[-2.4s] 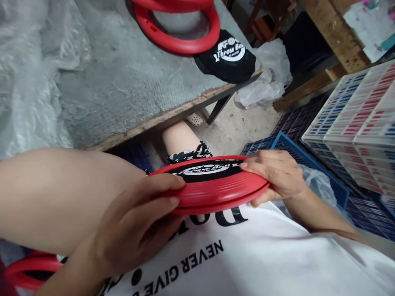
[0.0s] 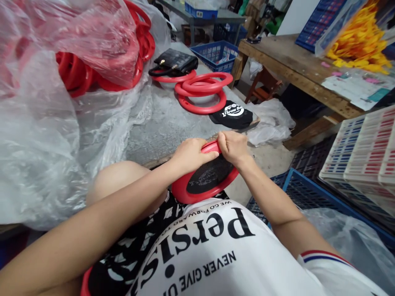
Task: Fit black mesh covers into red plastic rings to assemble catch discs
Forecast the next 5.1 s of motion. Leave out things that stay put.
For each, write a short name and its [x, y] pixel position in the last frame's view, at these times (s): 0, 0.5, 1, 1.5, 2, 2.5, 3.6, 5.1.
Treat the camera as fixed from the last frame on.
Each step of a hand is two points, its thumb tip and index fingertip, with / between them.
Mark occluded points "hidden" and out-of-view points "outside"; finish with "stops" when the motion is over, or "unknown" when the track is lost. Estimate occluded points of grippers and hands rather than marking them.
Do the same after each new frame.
red catch disc with black mesh: [206, 174] [206, 174] [177, 162] [186, 133] [126, 95] [201, 142] [206, 173] [212, 186]
left hand: [217, 152]/[208, 156] [216, 148]/[204, 149] [156, 76]/[176, 106] [160, 64]/[160, 70] [94, 39]/[83, 46] [130, 145]/[129, 124] [187, 174]/[198, 162] [186, 193]/[200, 176]
right hand: [219, 132]/[220, 145] [208, 124]/[211, 137] [151, 39]/[161, 90] [155, 28]/[158, 65] [142, 118]/[131, 67] [226, 138]/[208, 102] [231, 169]/[231, 160] [234, 193]/[233, 177]

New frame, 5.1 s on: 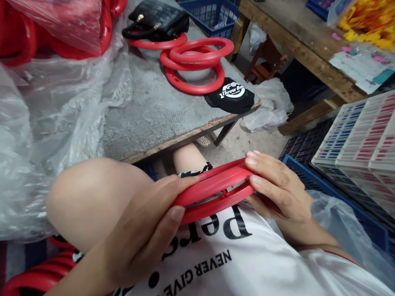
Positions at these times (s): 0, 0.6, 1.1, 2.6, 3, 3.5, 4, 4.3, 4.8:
left hand: [179, 206]/[197, 180] [174, 213]/[197, 184] [174, 213]/[195, 183] [176, 209]/[197, 182] [177, 211]/[199, 183] [177, 213]/[196, 183] [187, 221]/[200, 185] [195, 218]/[204, 187] [198, 217]/[204, 189]
right hand: [238, 196]/[240, 181] [242, 199]/[249, 187] [246, 201]/[244, 184] [244, 198]/[250, 187] [244, 199]/[252, 188] [244, 199]/[252, 192] [247, 197]/[249, 181] [249, 196]/[258, 189] [248, 194]/[253, 183]

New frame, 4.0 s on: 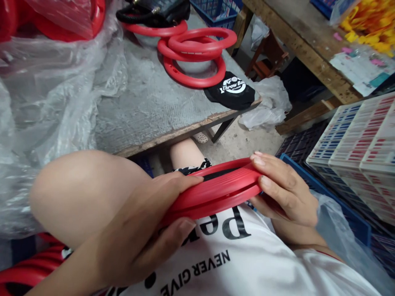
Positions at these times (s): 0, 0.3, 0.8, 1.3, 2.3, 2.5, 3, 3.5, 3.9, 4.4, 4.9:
red catch disc with black mesh: [214, 191] [215, 190] [213, 190] [214, 187] [216, 174] [219, 163] [218, 163] [213, 166] [211, 165] [225, 151] [211, 165]
left hand: [184, 218]/[199, 181] [194, 215]/[203, 183] [196, 213]/[203, 185] [193, 208]/[203, 182] [214, 188]/[216, 169] [221, 173]/[218, 156] [205, 177]/[203, 160] [204, 177]/[202, 165] [213, 170]/[213, 158] [211, 167]/[210, 143] [214, 171]/[214, 162]
right hand: [246, 194]/[250, 178] [248, 193]/[261, 186] [248, 191]/[256, 180] [247, 189]/[251, 179] [233, 162]/[233, 161] [242, 137]/[238, 150] [264, 120]/[245, 139] [235, 140]/[229, 144] [221, 140]/[225, 151] [275, 108]/[252, 128] [222, 142]/[225, 146]

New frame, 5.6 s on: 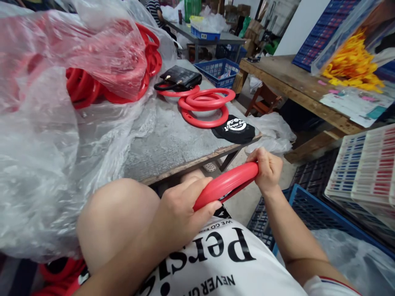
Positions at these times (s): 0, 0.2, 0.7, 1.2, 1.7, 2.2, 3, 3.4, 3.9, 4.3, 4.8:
red catch disc with black mesh: [226, 186] [222, 191] [226, 181] [226, 176] [230, 157] [194, 149] [186, 136] [174, 141] [199, 125] [201, 113] [160, 93]
left hand: [215, 200]/[216, 183] [213, 195]/[215, 181] [210, 201]/[211, 182] [217, 190]/[216, 175] [214, 177]/[207, 155] [202, 146]/[195, 138] [164, 137]/[165, 129] [159, 138]/[161, 120] [169, 138]/[170, 134] [162, 136]/[174, 115] [148, 129]/[157, 122]
right hand: [259, 149]/[247, 165] [250, 150]/[241, 164] [270, 141]/[252, 158] [262, 141]/[244, 144] [271, 124]/[250, 133] [216, 120]/[214, 121] [245, 78]/[224, 102] [191, 69]/[202, 92] [259, 57]/[247, 89] [258, 58]/[245, 80] [245, 60]/[228, 75]

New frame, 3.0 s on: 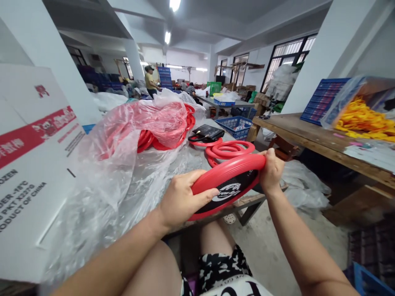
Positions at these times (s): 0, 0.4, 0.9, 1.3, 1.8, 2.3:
red catch disc with black mesh: [227, 187] [223, 192] [236, 178] [235, 167] [216, 159] [225, 176]
left hand: [216, 188]/[214, 181] [215, 190]/[213, 174] [220, 190]/[217, 185] [219, 189]/[221, 171] [207, 182]/[209, 176] [211, 200]/[212, 199]
right hand: [271, 148]/[254, 160] [240, 150]/[241, 156] [278, 134]/[271, 151] [276, 131]/[266, 142] [267, 134]/[253, 139] [251, 150]/[237, 151]

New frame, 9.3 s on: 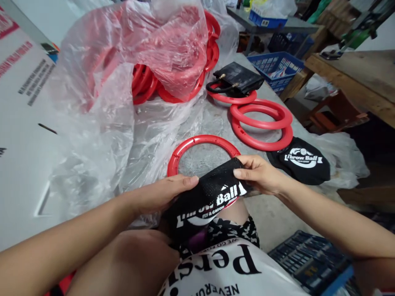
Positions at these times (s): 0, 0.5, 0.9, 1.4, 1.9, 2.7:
black mesh cover with white logo: [209, 201] [216, 214] [210, 168] [207, 160] stops
left hand: [202, 181]/[209, 193] [217, 208]/[221, 191] [199, 155]/[199, 152] [196, 140]/[196, 144] [194, 138]/[195, 141] [193, 139]/[193, 141]
right hand: [232, 174]/[229, 177] [219, 206]/[221, 204] [202, 151]/[204, 152] [200, 138]/[201, 140] stops

